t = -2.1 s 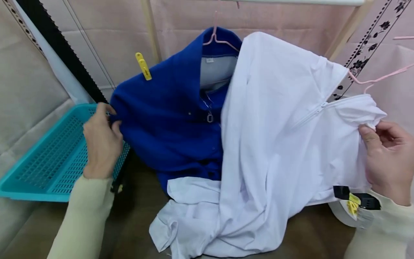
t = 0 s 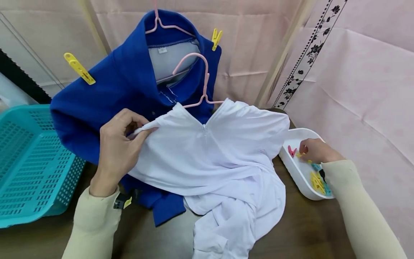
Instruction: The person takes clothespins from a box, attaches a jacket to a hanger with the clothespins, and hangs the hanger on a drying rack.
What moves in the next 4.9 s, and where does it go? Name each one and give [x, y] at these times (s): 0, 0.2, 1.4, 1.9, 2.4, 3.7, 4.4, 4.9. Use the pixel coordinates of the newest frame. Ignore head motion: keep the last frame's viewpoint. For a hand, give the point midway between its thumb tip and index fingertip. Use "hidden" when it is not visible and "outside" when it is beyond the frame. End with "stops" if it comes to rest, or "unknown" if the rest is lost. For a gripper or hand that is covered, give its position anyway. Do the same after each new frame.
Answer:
white zip-neck jacket: [220, 169] [220, 169] [217, 169] [216, 171] [216, 171] [208, 175] [207, 178] [207, 175]
pink hanger: [204, 96] [206, 95] [204, 95] [207, 99] [209, 99] [228, 101] [211, 104] [234, 102]
yellow clothespin: [300, 155] [299, 158] [278, 107] [277, 113] [277, 113] [273, 127] [269, 123] [277, 120]
yellow clothespin: hidden hidden hidden [314, 161] hidden [216, 121] [200, 132] [151, 125]
left hand: [148, 126] [148, 125] [146, 125] [149, 126] [150, 126] [167, 134] [204, 128] [149, 119]
right hand: [298, 156] [298, 156] [283, 106] unknown

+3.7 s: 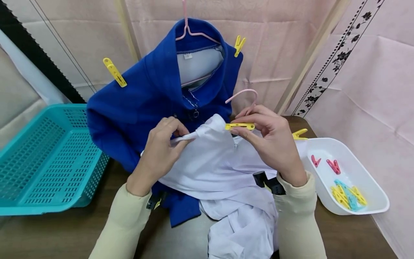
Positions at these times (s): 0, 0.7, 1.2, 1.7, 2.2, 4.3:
white zip-neck jacket: [230, 180] [229, 183] [229, 180] [232, 176] [241, 176] [277, 164]
pink hanger: [252, 106] [236, 109] [260, 108] [268, 105] [261, 118] [315, 54]
yellow clothespin: [299, 135] [296, 130] [305, 128] [313, 125] hidden [299, 57]
yellow clothespin: [240, 127] [223, 137] [177, 127] [175, 129] [170, 127] [274, 161]
left hand: [190, 137] [229, 133] [175, 121] [175, 130] [173, 126] [287, 218]
right hand: [232, 128] [228, 132] [246, 125] [252, 117] [262, 104] [313, 26]

